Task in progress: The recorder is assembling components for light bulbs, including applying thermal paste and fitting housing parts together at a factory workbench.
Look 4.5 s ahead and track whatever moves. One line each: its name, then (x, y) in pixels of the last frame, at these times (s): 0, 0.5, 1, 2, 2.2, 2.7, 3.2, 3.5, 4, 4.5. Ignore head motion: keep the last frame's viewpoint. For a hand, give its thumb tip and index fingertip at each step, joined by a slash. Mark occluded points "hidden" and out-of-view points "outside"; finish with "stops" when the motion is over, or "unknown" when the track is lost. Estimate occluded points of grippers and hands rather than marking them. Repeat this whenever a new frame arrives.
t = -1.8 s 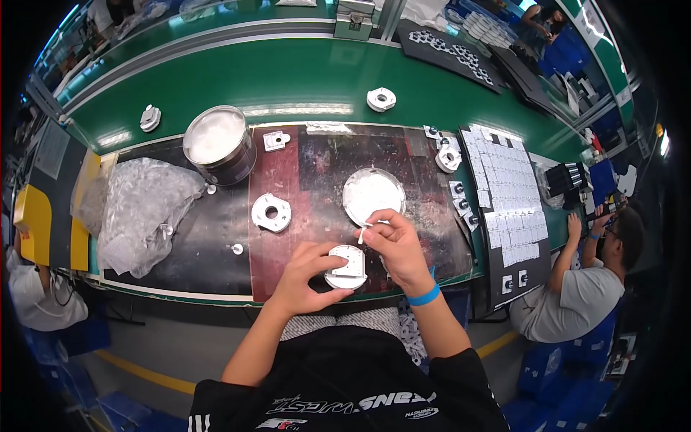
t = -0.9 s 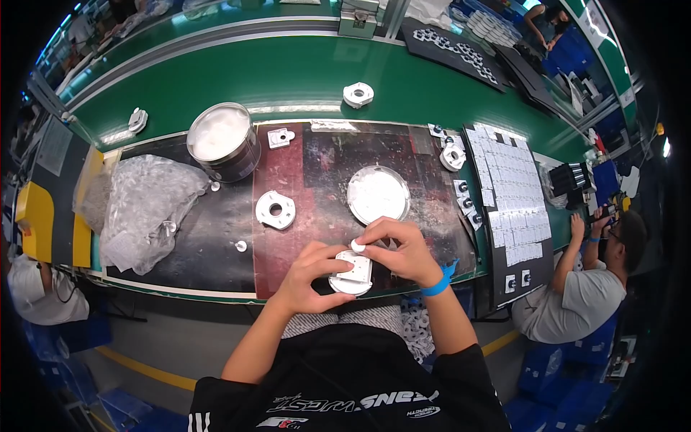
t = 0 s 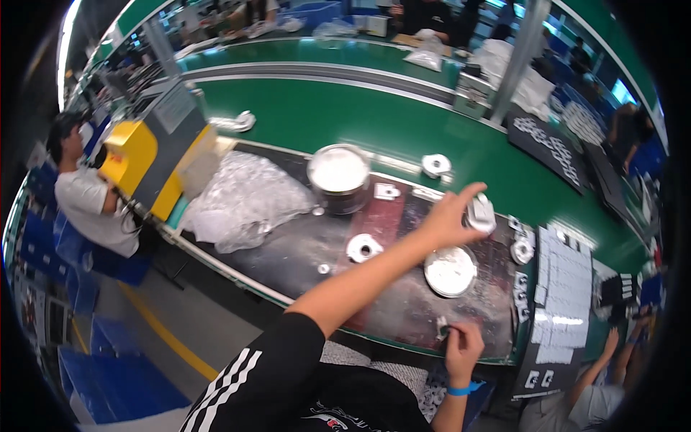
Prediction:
white round housing with square plate: (480, 215) (482, 179) (447, 177) stops
small white plastic pin: (482, 199) (483, 169) (448, 166) stops
white round plastic housing: (436, 165) (436, 165) (442, 177) (372, 301) (376, 293) (395, 294) (408, 298) (416, 299) (416, 299) (410, 296)
square LED plate with lens: (523, 310) (523, 310) (523, 310) (523, 310) (523, 310) (523, 310) (520, 308) (462, 323) (406, 293) (404, 296)
left hand: (479, 238)/(476, 187) (467, 188)/(463, 152) (426, 197)/(433, 168) (357, 302)/(370, 300) (361, 309)/(364, 297) (383, 314)/(389, 284) (387, 310)/(407, 294) (403, 336)/(403, 304) (398, 308)/(400, 292) (393, 309)/(401, 292)
right hand: (454, 329)/(453, 326) (440, 331)/(439, 326) (436, 331)/(437, 325) (389, 330)/(390, 322) (376, 327)/(377, 316) (511, 332)/(515, 329) (520, 309)/(525, 309) (460, 329)/(467, 315) (414, 316)/(423, 295) (406, 319)/(417, 304)

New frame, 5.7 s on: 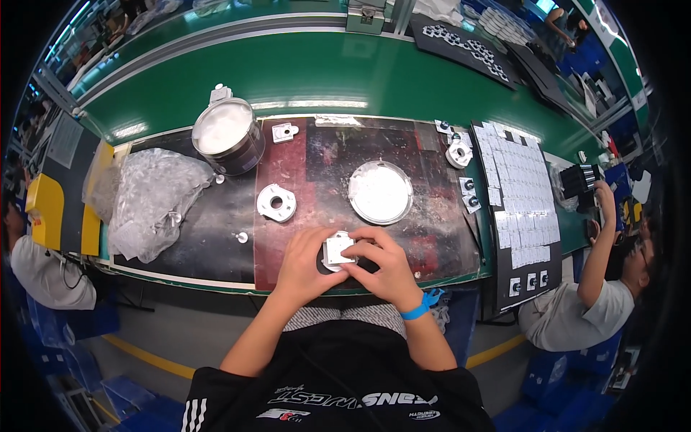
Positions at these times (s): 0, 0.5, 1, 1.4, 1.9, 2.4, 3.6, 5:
square LED plate with lens: (443, 126) (443, 126) (443, 126) (443, 126) (447, 129) (435, 166) stops
small white plastic pin: hidden hidden hidden hidden hidden hidden (353, 271) (400, 205)
left hand: (344, 268)/(334, 231) (347, 267)/(336, 230) (271, 238)/(256, 210) (272, 221)/(268, 207) (275, 223)/(268, 209) (285, 224)/(274, 209) (345, 281)/(339, 284) (348, 278)/(323, 226)
right hand: (348, 266)/(348, 253) (352, 265)/(342, 252) (388, 264)/(388, 252) (466, 182)/(467, 177) (449, 134)/(444, 126) (440, 173)/(440, 163) (395, 291)/(388, 272) (410, 210)/(413, 204)

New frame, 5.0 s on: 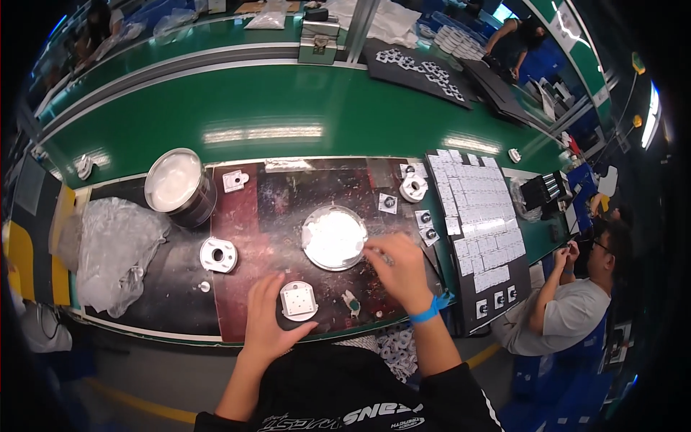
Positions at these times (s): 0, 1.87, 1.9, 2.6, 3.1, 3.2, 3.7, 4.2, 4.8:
white round plastic housing: (298, 301) (329, 319) (329, 321) (331, 323) (332, 325) (331, 320) (326, 173) (321, 123) (229, 141)
square LED plate with lens: (298, 299) (329, 317) (329, 318) (332, 320) (334, 323) (333, 317) (328, 169) (321, 121) (228, 138)
small white plastic pin: (356, 249) (330, 285) (330, 286) (333, 287) (331, 304) (331, 297) (327, 152) (323, 111) (228, 127)
left hand: (312, 323)/(281, 277) (342, 342)/(334, 313) (342, 343)/(334, 313) (341, 344)/(333, 314) (342, 347)/(320, 305) (341, 340)/(315, 294) (337, 191)/(309, 142) (321, 140)/(298, 110) (397, 203)/(417, 173)
right hand: (367, 254)/(369, 248) (337, 279)/(338, 263) (336, 281)/(337, 265) (335, 293)/(337, 277) (346, 300)/(335, 292) (348, 289)/(338, 275) (376, 301)/(371, 296) (364, 306)/(361, 300) (363, 302)/(359, 296)

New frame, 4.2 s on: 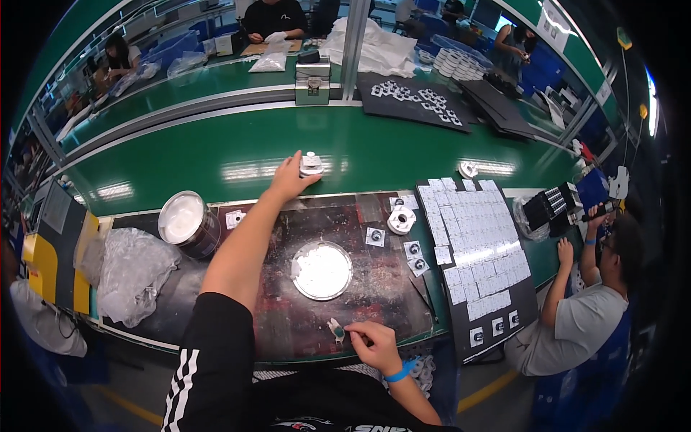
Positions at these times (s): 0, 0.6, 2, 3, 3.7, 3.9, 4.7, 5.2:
white round plastic housing: (311, 165) (220, 188) stops
square LED plate with lens: (311, 163) (219, 186) stops
small white plastic pin: (311, 154) (219, 177) stops
white round plastic housing: (402, 220) (404, 220) (319, 326) (311, 337) (300, 329) (299, 319) (303, 324) (296, 319)
square LED plate with lens: (418, 265) (418, 265) (418, 265) (418, 265) (418, 265) (418, 265) (416, 268) (356, 308)
left hand: (320, 179)/(299, 151) (393, 235)/(413, 205) (329, 347)/(312, 302) (295, 329)/(304, 325) (308, 346)/(295, 313) (308, 336)/(290, 301) (318, 345)/(311, 329) (346, 324)/(345, 310)
right hand: (353, 332)/(350, 327) (352, 328)/(349, 323) (333, 335)/(334, 307) (327, 341)/(328, 313) (332, 326)/(332, 309) (398, 289)/(404, 276) (416, 272)/(420, 264) (359, 314)/(363, 301)

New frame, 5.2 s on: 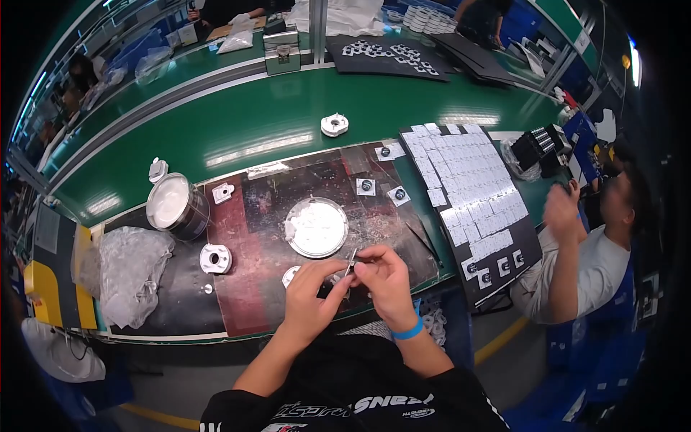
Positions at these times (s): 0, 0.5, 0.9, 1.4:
white round plastic housing: (293, 278) (293, 278) (293, 278) (303, 288)
square LED plate with lens: (352, 261) (348, 304) (334, 310) (328, 282)
left hand: (345, 280)/(341, 266) (334, 309)/(335, 301) (322, 316)/(311, 288) (321, 307)/(295, 266)
right hand: (357, 267)/(359, 254) (363, 314)/(356, 304) (352, 318)/(341, 302) (336, 292)/(327, 274)

